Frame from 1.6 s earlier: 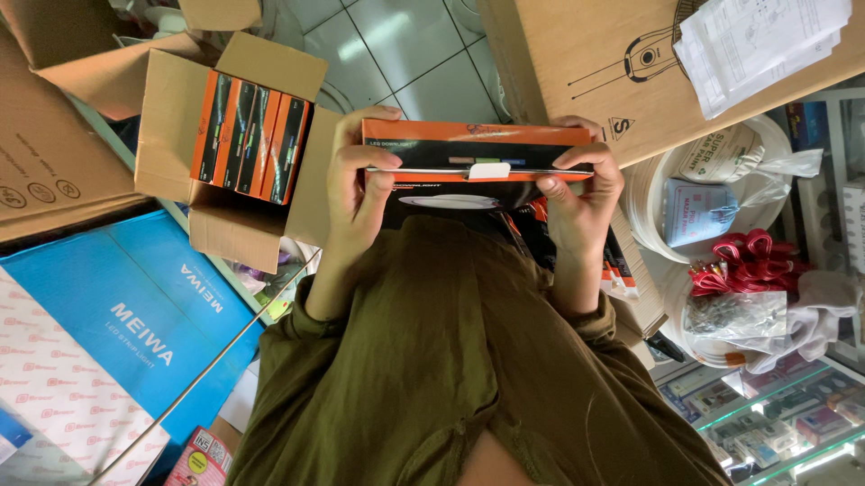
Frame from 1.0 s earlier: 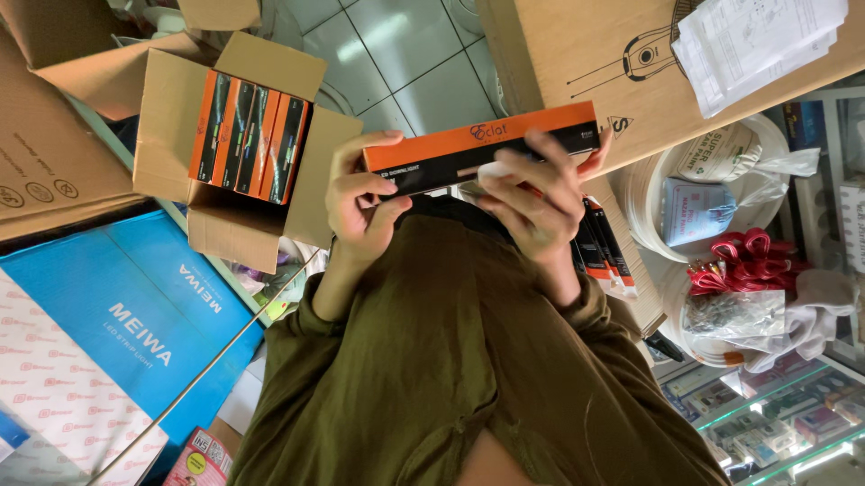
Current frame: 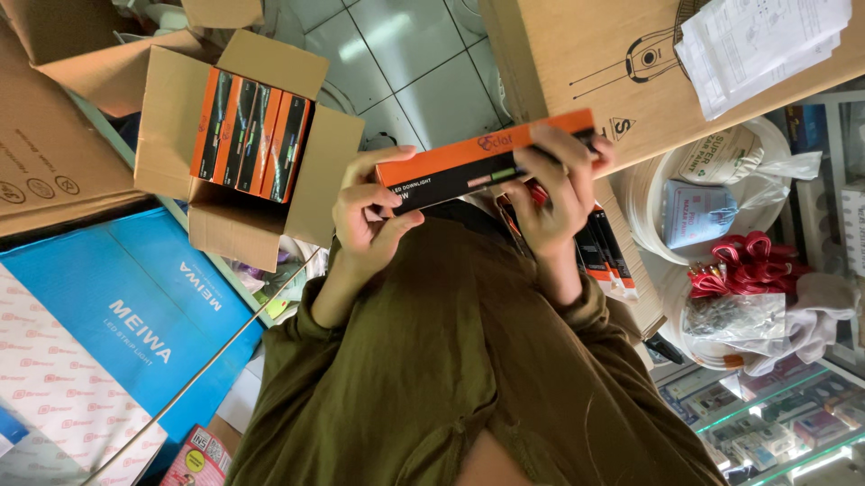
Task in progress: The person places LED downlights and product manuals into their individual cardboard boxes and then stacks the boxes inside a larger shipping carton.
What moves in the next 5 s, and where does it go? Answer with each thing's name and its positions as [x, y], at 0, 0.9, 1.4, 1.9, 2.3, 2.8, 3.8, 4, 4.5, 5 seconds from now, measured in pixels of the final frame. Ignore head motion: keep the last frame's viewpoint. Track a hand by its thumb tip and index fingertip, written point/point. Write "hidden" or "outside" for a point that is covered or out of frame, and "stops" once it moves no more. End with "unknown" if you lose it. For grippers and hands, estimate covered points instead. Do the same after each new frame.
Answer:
orange and black closed downlight box: [484, 162] [417, 173] [294, 121] outside outside outside outside outside outside outside
left hand: [428, 209]/[388, 190] [384, 212]/[346, 192] [247, 162]/[203, 148] [189, 57]/[127, 20] outside outside outside outside outside outside
right hand: [500, 179]/[519, 149] [435, 200]/[440, 144] [325, 132]/[294, 74] outside outside outside outside outside outside outside

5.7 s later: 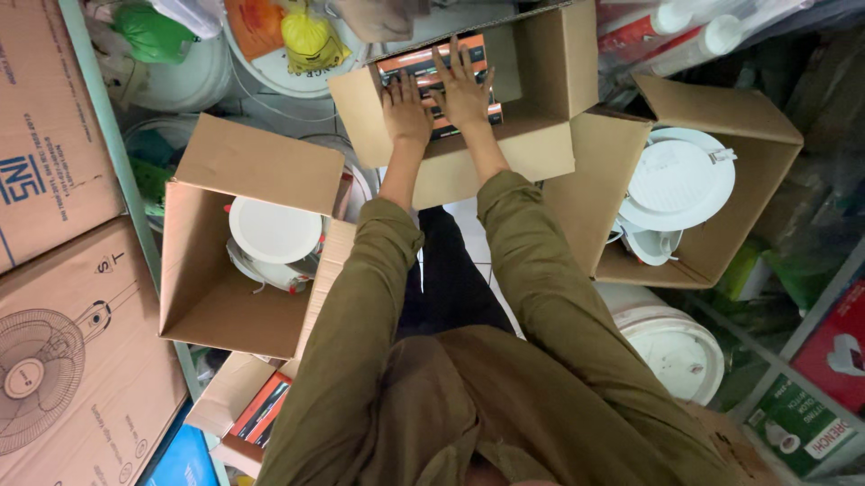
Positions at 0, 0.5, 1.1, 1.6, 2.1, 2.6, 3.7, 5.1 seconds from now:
orange and black closed downlight box: [430, 61] [427, 61] [407, 64] [428, 88] [428, 88] [428, 88] hidden hidden
round white LED downlight: [276, 227] [276, 227] [276, 227] [276, 227] [276, 227] [276, 227] [276, 227] [280, 309]
left hand: [432, 105]/[411, 66] [427, 111]/[405, 73] [412, 123]/[387, 86] [426, 139]/[384, 112] [422, 156]/[415, 130] [403, 322]/[411, 302] outside [274, 265]/[263, 245]
right hand: [429, 91]/[431, 41] [421, 97]/[424, 32] [405, 104]/[416, 50] [413, 132]/[436, 96] [423, 146]/[437, 113] [470, 293]/[476, 269] outside [371, 371]/[368, 349]

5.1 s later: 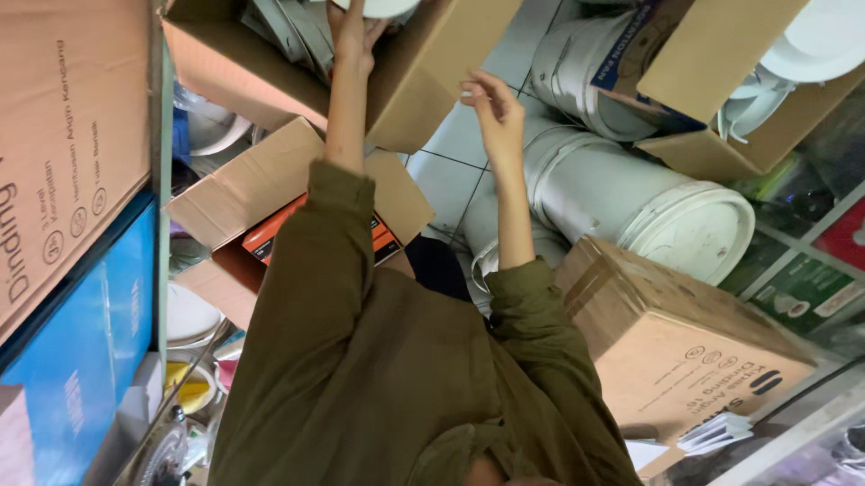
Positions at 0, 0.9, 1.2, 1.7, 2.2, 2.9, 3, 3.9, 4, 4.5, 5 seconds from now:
round white LED downlight: [378, 5] [630, 392] [633, 391] [629, 451] stops
orange and black folding downlight box: hidden hidden hidden hidden [514, 458] outside outside outside outside outside [603, 477]
left hand: outside [629, 393]/[622, 370] [628, 379]/[628, 354] [583, 441]/[580, 441] [466, 444]/[486, 446] [453, 422]/[476, 415] [454, 421]/[478, 415] outside outside outside outside/[631, 459]
right hand: [474, 86]/[470, 69] [627, 438]/[635, 429] [631, 423]/[646, 427] outside [518, 466]/[530, 464] outside outside outside outside outside [583, 471]/[592, 459]

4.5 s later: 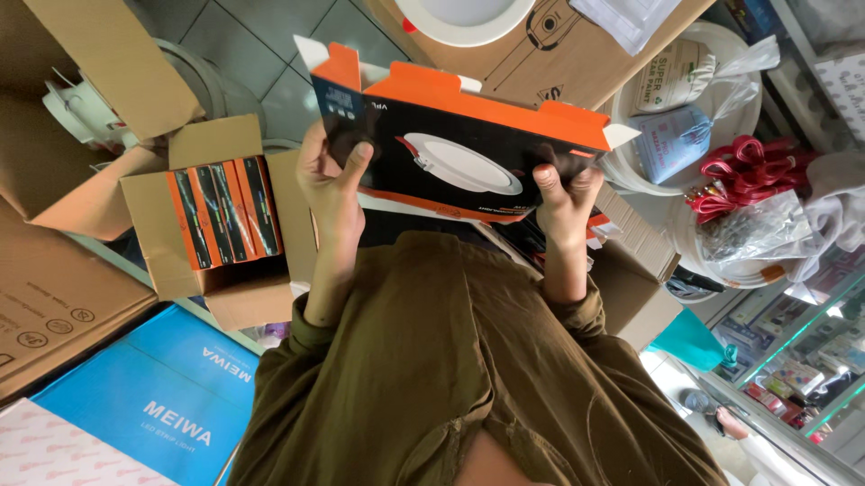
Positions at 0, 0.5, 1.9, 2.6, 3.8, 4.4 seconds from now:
orange and black folding downlight box: [462, 142] [395, 45] outside outside outside outside
left hand: [370, 141]/[345, 111] [251, 56]/outside outside outside outside outside
right hand: [541, 169]/[546, 158] [487, 78]/[507, 61] outside outside outside outside

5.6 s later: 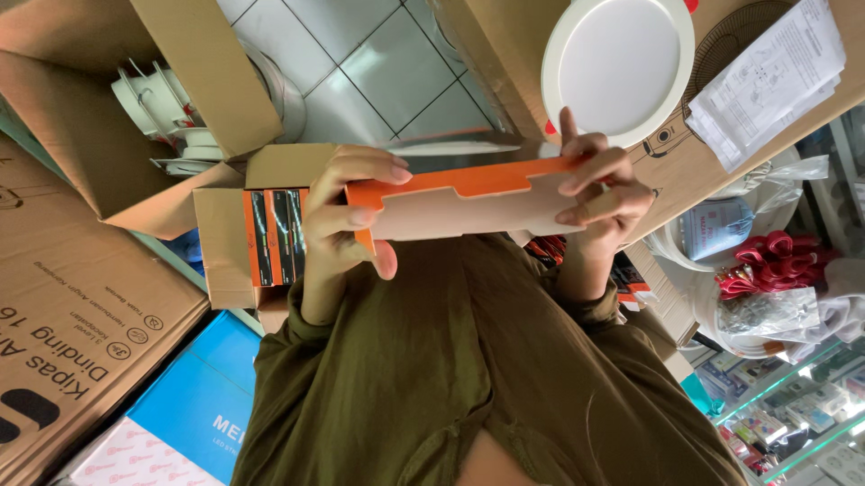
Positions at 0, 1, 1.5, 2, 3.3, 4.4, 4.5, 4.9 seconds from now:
orange and black folding downlight box: [466, 192] [454, 188] [444, 179] [432, 173] [462, 179] [441, 177] [441, 174] [454, 164]
left hand: [391, 279]/[383, 209] [391, 246]/[394, 224] [340, 250]/[337, 231] [385, 257]/[399, 286] [385, 253]/[338, 254] [362, 239]/[384, 263] [375, 241]/[383, 242] [373, 222]/[336, 185]
right hand: [563, 211]/[566, 223] [610, 212]/[589, 205] [578, 200]/[553, 159] [578, 148]/[551, 171] [518, 231]/[536, 231] [555, 230]/[559, 191] [543, 254]/[536, 218] [542, 252]/[549, 238]

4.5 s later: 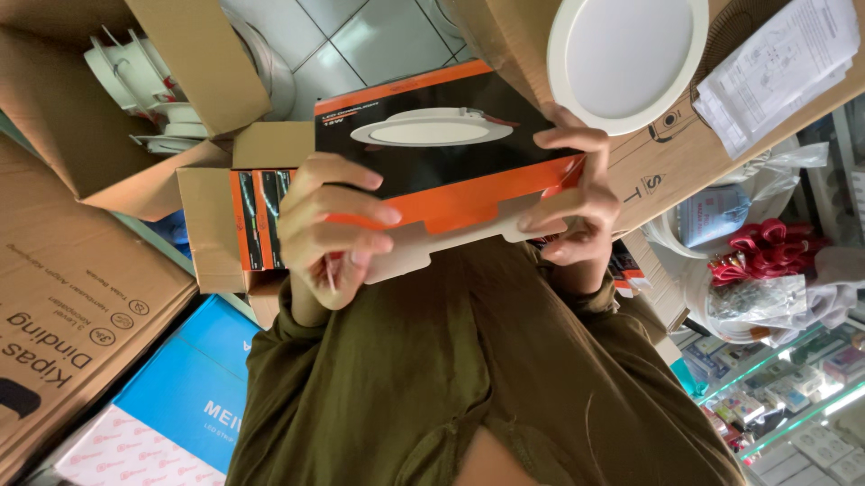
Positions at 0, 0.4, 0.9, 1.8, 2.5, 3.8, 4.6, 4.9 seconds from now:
orange and black folding downlight box: [443, 165] [457, 154] [474, 158] [475, 160] [490, 164] [456, 192] [449, 190] [454, 158]
left hand: [374, 235]/[382, 235] [372, 214]/[334, 175] [370, 232]/[349, 179] [370, 175]/[363, 170] [405, 218]/[382, 199] [348, 308]/[343, 236] [370, 320]/[370, 252] [375, 223]/[345, 148]
right hand: [546, 249]/[540, 211] [545, 246]/[552, 232] [574, 198]/[572, 184] [531, 209]/[550, 215] [550, 196]/[569, 215] [554, 178]/[595, 165] [571, 188]/[592, 152] [570, 182]/[610, 147]

